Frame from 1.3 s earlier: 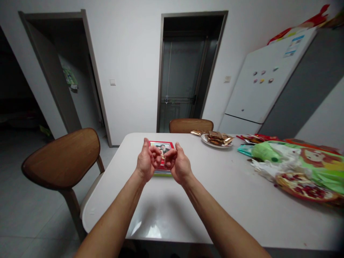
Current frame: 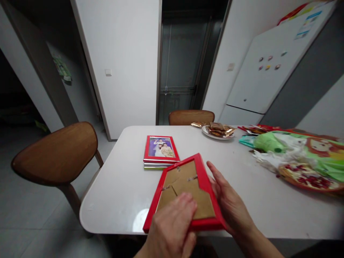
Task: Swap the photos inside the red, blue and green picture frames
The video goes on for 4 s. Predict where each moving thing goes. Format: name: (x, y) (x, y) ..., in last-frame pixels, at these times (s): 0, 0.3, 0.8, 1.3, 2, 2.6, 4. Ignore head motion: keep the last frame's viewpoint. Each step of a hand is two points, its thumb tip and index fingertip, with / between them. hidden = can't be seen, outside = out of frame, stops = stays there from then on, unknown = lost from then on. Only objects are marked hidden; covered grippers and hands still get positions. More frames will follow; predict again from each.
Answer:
red picture frame: (182, 193) (171, 202) (169, 198) stops
brown backing board with stand: (182, 191) (170, 202) (169, 198) (169, 198) (169, 198) (169, 198) (122, 193)
left hand: (192, 227)/(198, 202) (189, 238)/(197, 224) (190, 235)/(195, 222) (173, 246)/(162, 208) (174, 245)/(164, 214) (172, 243)/(164, 215) (115, 195)/(111, 182)
right hand: (211, 171)/(203, 160) (187, 189)/(184, 173) (187, 191)/(181, 179) (182, 186)/(178, 182) (160, 179)/(160, 181) (171, 202)/(163, 195) (186, 188)/(185, 177)

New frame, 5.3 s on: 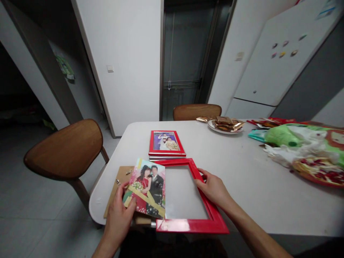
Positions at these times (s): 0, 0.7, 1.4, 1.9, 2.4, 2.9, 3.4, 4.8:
brown backing board with stand: (123, 186) (123, 186) (123, 186) (123, 186) (123, 186) (123, 186) (128, 192) (180, 190)
photo of couple in red dress and dark suit: (147, 188) (152, 190) (156, 174) (184, 191) (186, 189) (181, 192) (182, 192) hidden
left hand: (133, 195)/(129, 182) (136, 203)/(134, 190) (150, 181)/(152, 173) (167, 210)/(164, 188) (168, 215)/(170, 196) (181, 236)/(173, 199) (123, 221)/(121, 197) (184, 237)/(177, 205)
right hand: (198, 179)/(195, 169) (184, 182)/(181, 171) (174, 172)/(172, 164) (196, 178)/(186, 167) (195, 175)/(186, 168) (189, 177)/(190, 172) (146, 202)/(147, 188) (197, 204)/(190, 192)

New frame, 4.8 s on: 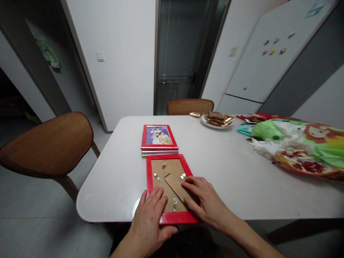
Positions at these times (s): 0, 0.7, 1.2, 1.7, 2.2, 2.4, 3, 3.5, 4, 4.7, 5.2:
red picture frame: (170, 184) (170, 184) (170, 184) (170, 184) (170, 184) (170, 184) (174, 188) (219, 180) (227, 155) (212, 157) (213, 159)
brown backing board with stand: (170, 184) (171, 185) (171, 185) (171, 185) (171, 185) (171, 185) (174, 187) (214, 176) hidden hidden hidden
photo of couple in red dress and dark suit: hidden hidden hidden hidden hidden hidden hidden hidden (225, 155) (211, 156) (213, 158)
left hand: (174, 229)/(168, 198) (173, 227)/(167, 198) (173, 224)/(167, 198) (172, 227)/(168, 197) (173, 228)/(167, 200) (173, 227)/(167, 199) (175, 228)/(174, 210) (210, 219)/(203, 210) (218, 174)/(206, 153) (193, 168)/(186, 156) (156, 155)/(156, 155)
right hand: (187, 197)/(181, 185) (184, 192)/(181, 180) (179, 220)/(171, 210) (163, 182)/(156, 179) (165, 172)/(161, 170) (164, 164)/(164, 165) (173, 157)/(172, 159) (197, 182)/(189, 182) (230, 155)/(226, 149) (215, 149)/(214, 147) (159, 155)/(159, 151)

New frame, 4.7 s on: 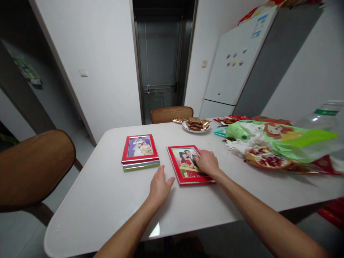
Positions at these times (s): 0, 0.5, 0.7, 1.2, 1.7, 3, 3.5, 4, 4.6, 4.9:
red picture frame: (140, 147) (138, 151) (138, 163) (143, 203) (139, 204) (127, 211) stops
brown backing board with stand: hidden hidden hidden (144, 202) (142, 202) (140, 203) (140, 203) (140, 203) (138, 202) (120, 203)
purple wedding photo with cream back: (140, 146) (139, 150) (140, 161) hidden hidden hidden hidden hidden hidden hidden
left hand: (172, 177)/(166, 165) (135, 169)/(136, 168) (129, 171)/(132, 167) (158, 246)/(160, 216) (156, 244)/(155, 216) (144, 253)/(143, 225) (144, 256)/(141, 225) (143, 255)/(137, 223) (139, 242)/(133, 205) (114, 208)/(111, 191)
right hand: (193, 155)/(193, 153) (140, 168)/(140, 163) (138, 181)/(138, 174) (166, 180)/(165, 166) (162, 194)/(158, 180) (128, 193)/(129, 195) (139, 183)/(135, 180) (144, 228)/(140, 229) (145, 207)/(141, 192) (135, 204)/(132, 189)

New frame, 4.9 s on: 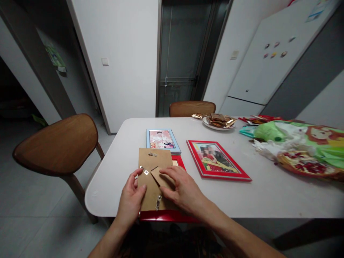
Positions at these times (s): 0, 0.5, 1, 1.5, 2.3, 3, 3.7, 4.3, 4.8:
brown backing board with stand: (156, 178) (125, 183) (121, 182) stops
purple wedding photo with cream back: hidden (169, 185) (173, 181) (149, 175) (146, 184) (141, 166) (180, 188) (177, 183) (174, 185)
left hand: (147, 183)/(141, 170) (115, 184)/(112, 174) (154, 193)/(152, 174) (145, 187)/(144, 167) (130, 199)/(129, 186) (137, 180)/(137, 165) (164, 207)/(162, 186) (166, 211)/(168, 195) (148, 211)/(148, 190)
right hand: (165, 184)/(162, 171) (185, 179)/(183, 167) (188, 173)/(190, 157) (189, 172)/(188, 159) (180, 175)/(177, 165) (159, 164)/(160, 156) (190, 174)/(182, 164) (186, 169)/(181, 163) (176, 172)/(176, 164)

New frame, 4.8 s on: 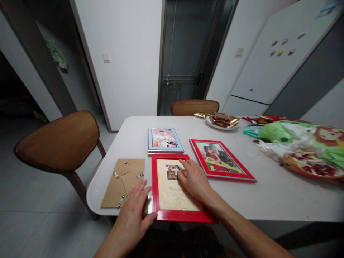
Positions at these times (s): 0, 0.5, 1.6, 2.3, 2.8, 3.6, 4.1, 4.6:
brown backing board with stand: (126, 182) (124, 187) (175, 182) stops
left hand: (151, 211)/(151, 189) (122, 211)/(117, 191) (178, 219)/(171, 195) (176, 224)/(170, 195) (178, 223)/(170, 196) (179, 225)/(170, 199) (178, 225)/(169, 201) (172, 219)/(171, 207)
right hand: (179, 172)/(178, 163) (132, 209)/(130, 189) (190, 199)/(184, 186) (184, 190)/(180, 181) (181, 210)/(171, 203) (163, 183)/(159, 181) (165, 160)/(167, 162) (177, 153)/(176, 155)

